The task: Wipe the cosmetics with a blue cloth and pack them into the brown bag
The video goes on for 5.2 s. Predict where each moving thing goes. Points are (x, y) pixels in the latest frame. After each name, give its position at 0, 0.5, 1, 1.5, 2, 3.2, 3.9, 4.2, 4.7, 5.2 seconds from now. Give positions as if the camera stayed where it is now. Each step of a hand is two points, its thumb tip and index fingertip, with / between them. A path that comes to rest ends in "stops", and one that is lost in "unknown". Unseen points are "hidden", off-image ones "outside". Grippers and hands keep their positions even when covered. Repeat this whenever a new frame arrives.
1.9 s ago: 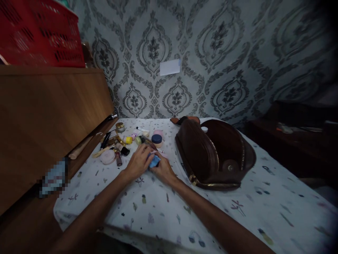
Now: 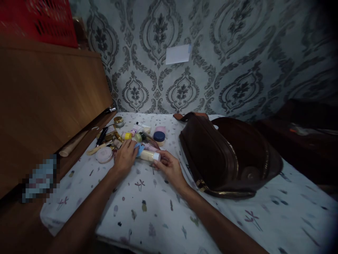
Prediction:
blue cloth: (139, 149) (153, 160) (140, 155) (145, 158) (134, 154) (134, 153) (149, 159) (145, 155) (143, 157) (142, 162)
cream tube with white cap: (149, 156) (155, 158) (149, 159) (149, 161) (144, 161) (148, 158) (157, 158) (154, 154) (157, 161) (154, 171)
left hand: (137, 146)/(137, 148) (151, 159)/(154, 156) (138, 151)/(140, 151) (144, 153)/(146, 153) (135, 146)/(136, 149) (141, 152)/(142, 149) (150, 163)/(153, 153) (150, 158)/(150, 155) (146, 150)/(148, 151) (141, 146)/(153, 152)
right hand: (154, 160)/(156, 154) (153, 162)/(154, 155) (154, 162)/(154, 156) (152, 165)/(151, 157) (151, 166)/(150, 158) (156, 157)/(159, 155) (163, 151)/(162, 159) (158, 156)/(157, 152) (155, 159)/(156, 153) (151, 166)/(148, 164)

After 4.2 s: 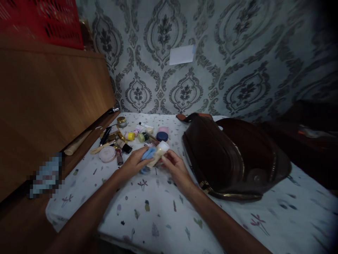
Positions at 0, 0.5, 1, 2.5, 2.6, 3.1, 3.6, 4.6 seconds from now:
blue cloth: (148, 155) (147, 157) (145, 162) (140, 167) (140, 167) (139, 166) (141, 165) (140, 158)
cream tube with white cap: (157, 155) (160, 161) (157, 171) (153, 163) (153, 162) (151, 163) stops
left hand: (153, 158)/(153, 155) (149, 150)/(152, 151) (145, 146)/(156, 152) (145, 147)/(146, 154) (145, 147)/(146, 154) (143, 145)/(143, 152) (144, 145)/(144, 152) (144, 145)/(141, 142)
right hand: (162, 156)/(160, 152) (159, 159)/(159, 153) (154, 166)/(151, 164) (154, 166)/(155, 156) (155, 163)/(155, 157) (152, 166)/(154, 158) (150, 168)/(151, 165) (151, 169)/(152, 160)

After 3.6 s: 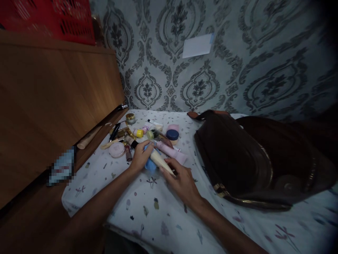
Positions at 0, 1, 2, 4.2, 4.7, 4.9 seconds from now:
blue cloth: (151, 162) (150, 155) (149, 154) (151, 166) (145, 151) (145, 145)
cream tube with white cap: (161, 162) (161, 159) (158, 159) (170, 163) (163, 155) (160, 155)
left hand: (154, 143)/(154, 150) (155, 142)/(151, 139) (157, 145)/(154, 140) (163, 173)/(164, 166) (156, 142)/(156, 145) (152, 141)/(152, 139)
right hand: (161, 167)/(161, 164) (162, 168)/(162, 158) (162, 161)/(158, 162) (170, 152)/(177, 154) (172, 154)/(173, 151) (171, 155)/(171, 154)

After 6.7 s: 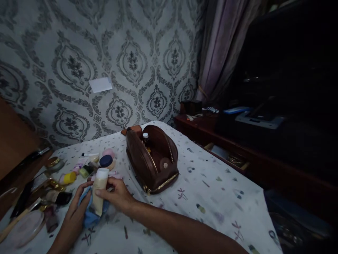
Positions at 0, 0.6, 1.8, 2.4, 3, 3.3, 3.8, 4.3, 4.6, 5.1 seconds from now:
blue cloth: (90, 206) (90, 204) (136, 172) (129, 174) (129, 175) (130, 174) (131, 174) (131, 174) (131, 174) (126, 179)
cream tube with white cap: (100, 190) (105, 184) (151, 125) (147, 135) (147, 137) stops
left hand: (93, 190)/(92, 184) (98, 202)/(94, 190) (128, 169)/(145, 151) (127, 170)/(138, 158) (127, 170)/(138, 158) (126, 171)/(138, 158) (125, 174)/(138, 157) (125, 175)/(138, 157) (126, 174)/(139, 156) (123, 184)/(129, 166)
right hand: (92, 195)/(93, 187) (99, 175)/(103, 165) (162, 117)/(162, 114) (148, 135)/(146, 131) (149, 137)/(145, 130) (149, 139)/(145, 132) (149, 140)/(145, 133) (142, 130)/(143, 131) (139, 128)/(147, 136) (117, 206)/(116, 211)

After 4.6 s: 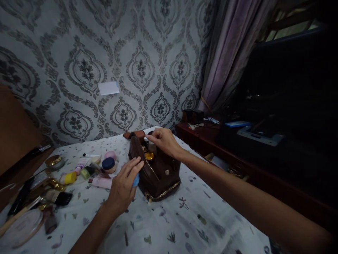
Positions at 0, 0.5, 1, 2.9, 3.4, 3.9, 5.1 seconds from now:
blue cloth: (136, 180) (130, 184) (108, 195) hidden (85, 196) (91, 195) (76, 193)
pink tube: (101, 182) (101, 182) (101, 183) (101, 191) (104, 185) (110, 183) (109, 183)
left hand: (131, 179)/(145, 162) (126, 189)/(133, 171) (104, 198)/(111, 190) unknown
right hand: (146, 135)/(152, 142) (123, 211)/(122, 217) (110, 185)/(109, 180) (115, 193)/(112, 184) (116, 190)/(112, 179) (117, 187)/(112, 177) (115, 186)/(112, 180)

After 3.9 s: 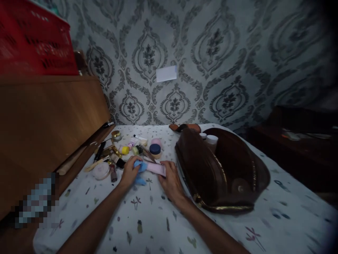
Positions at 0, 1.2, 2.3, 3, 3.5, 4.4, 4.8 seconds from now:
blue cloth: (139, 171) (129, 164) (137, 167) (137, 166) (143, 171) (144, 176) (147, 178)
foundation bottle with black cap: (118, 162) hidden (138, 188) (145, 181) (151, 175) (156, 172) (155, 172)
left hand: (138, 167)/(142, 162) (126, 165)/(128, 159) (134, 168)/(137, 165) (136, 166)/(138, 164) (145, 171)/(145, 170) (154, 179)/(150, 176) (155, 179)/(148, 177)
right hand: (162, 175)/(158, 164) (160, 173)/(157, 166) (141, 199)/(143, 180) (148, 188)/(147, 183) (150, 180)/(151, 174) (155, 174)/(159, 163) (156, 172)/(156, 160)

